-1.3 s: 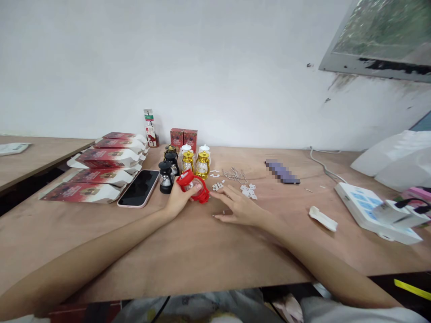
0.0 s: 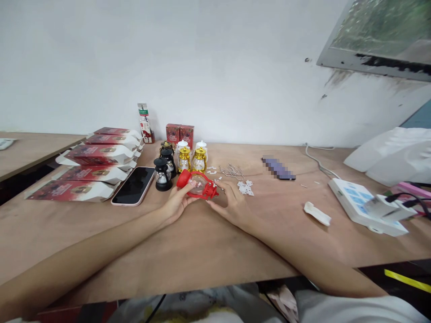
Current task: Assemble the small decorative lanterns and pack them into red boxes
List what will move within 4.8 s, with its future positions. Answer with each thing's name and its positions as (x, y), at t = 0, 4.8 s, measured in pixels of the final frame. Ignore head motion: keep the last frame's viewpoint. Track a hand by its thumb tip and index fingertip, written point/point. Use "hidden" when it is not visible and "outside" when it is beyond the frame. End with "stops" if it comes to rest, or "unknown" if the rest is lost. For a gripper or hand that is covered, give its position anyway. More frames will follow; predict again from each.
red printed cardboard box: (71, 190) (148, 192)
left hand: (197, 180)/(197, 179) (157, 204)/(159, 196)
right hand: (211, 199)/(213, 181) (184, 213)/(189, 221)

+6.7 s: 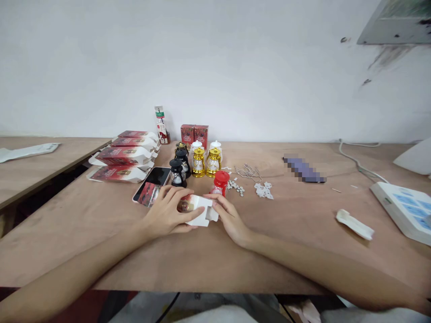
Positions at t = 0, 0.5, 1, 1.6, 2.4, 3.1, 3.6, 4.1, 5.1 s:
red printed cardboard box: (182, 205) (181, 206) (181, 207) (179, 208) (176, 210) stops
left hand: (196, 222)/(203, 209) (197, 224)/(202, 202) (197, 222)/(199, 203) (189, 222)/(194, 201) (196, 226)/(201, 212) (195, 228)/(197, 202) (198, 230)/(196, 206) (200, 232)/(196, 206) (200, 235)/(197, 208)
right hand: (208, 203)/(203, 200) (201, 221)/(201, 197) (213, 201)/(200, 201) (210, 214)/(203, 209) (203, 218)/(207, 210) (206, 216)/(200, 206) (203, 219)/(200, 206) stops

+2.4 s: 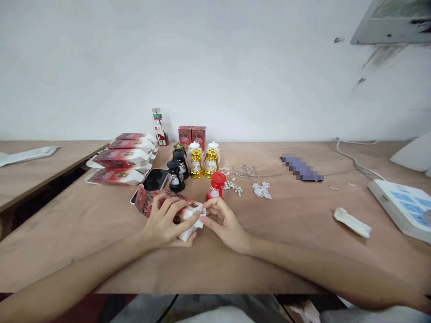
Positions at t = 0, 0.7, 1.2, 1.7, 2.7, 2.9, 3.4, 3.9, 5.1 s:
red lantern: (216, 187) (216, 187) (216, 187) (216, 187) (216, 187) (216, 187) (216, 187) (216, 187) (219, 198)
red printed cardboard box: (174, 212) (177, 214) (176, 213) (176, 213) (175, 215) (175, 215) (181, 221) (190, 202) (195, 189)
left hand: (194, 227)/(199, 213) (193, 230)/(194, 203) (196, 231)/(193, 207) (198, 233)/(193, 208) (198, 236)/(195, 209) (199, 236)/(194, 210) (199, 250)/(197, 218) unknown
right hand: (201, 219)/(205, 211) (204, 217)/(198, 207) (200, 220)/(197, 207) (201, 220)/(198, 207) (201, 223)/(198, 209) (201, 223)/(197, 209) (200, 233)/(203, 217) (212, 229)/(209, 236) (223, 195)/(228, 175)

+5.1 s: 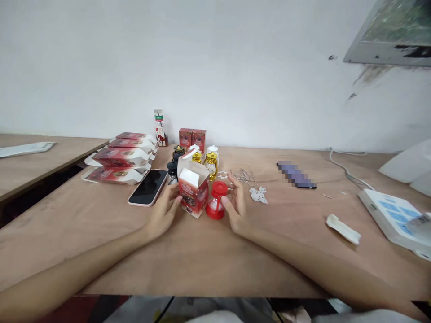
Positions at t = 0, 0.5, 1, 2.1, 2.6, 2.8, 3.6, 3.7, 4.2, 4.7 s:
red lantern: (218, 201) (218, 206) (258, 184) (214, 177) (213, 179) (214, 180) (221, 185) stops
red printed cardboard box: (194, 191) (197, 188) (210, 193) (211, 196) (209, 196) (210, 197) (213, 201) (213, 202) stops
left hand: (183, 196)/(183, 186) (201, 200)/(191, 166) (208, 206)/(203, 179) (209, 213)/(202, 179) (210, 213)/(206, 183) (209, 213)/(208, 185) (210, 218)/(208, 188) (210, 219)/(208, 187) (210, 222)/(204, 183) (211, 222)/(207, 182)
right hand: (221, 198)/(226, 178) (216, 217)/(216, 195) (277, 192)/(240, 167) (207, 180)/(212, 164) (211, 191)/(202, 179) (213, 194)/(205, 179) (217, 191)/(208, 189) (218, 190)/(209, 191) (220, 189)/(210, 183) (218, 187)/(209, 182)

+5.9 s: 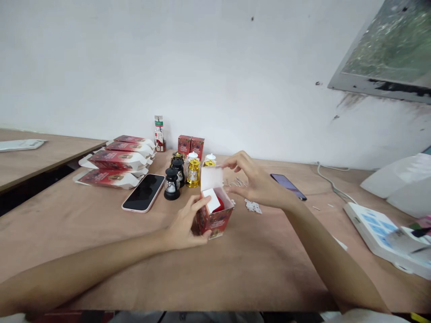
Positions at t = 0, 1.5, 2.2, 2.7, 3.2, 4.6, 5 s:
red printed cardboard box: (214, 213) (214, 144) (210, 148) stops
black lantern: (172, 184) (172, 184) (170, 185) (193, 195) (190, 192) (203, 208) (204, 208)
left hand: (207, 232)/(211, 197) (210, 235)/(213, 214) (210, 237)/(212, 210) (203, 203)/(200, 194) (195, 201)/(192, 187) (196, 213)/(204, 199) (192, 214)/(204, 200)
right hand: (227, 187)/(219, 170) (214, 147)/(214, 134) (162, 185)/(163, 176) (200, 210)/(207, 214) (225, 201)/(216, 197) (224, 214)/(211, 214) (219, 216)/(207, 215)

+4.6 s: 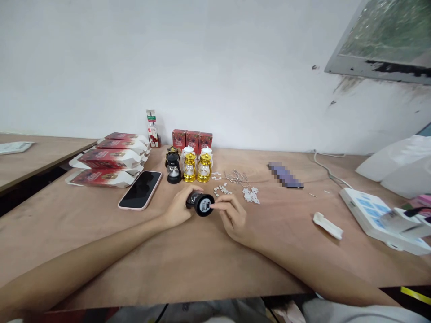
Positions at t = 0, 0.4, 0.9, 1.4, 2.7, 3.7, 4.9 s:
small silver button battery: (210, 206) (208, 207) (208, 211) (207, 211) (209, 209) (203, 197) (206, 203)
right hand: (222, 208)/(209, 208) (217, 209)/(204, 209) (214, 213)/(206, 214) (214, 215)/(205, 215) (213, 210)/(211, 214) (217, 194)/(217, 195) (220, 196)/(222, 199)

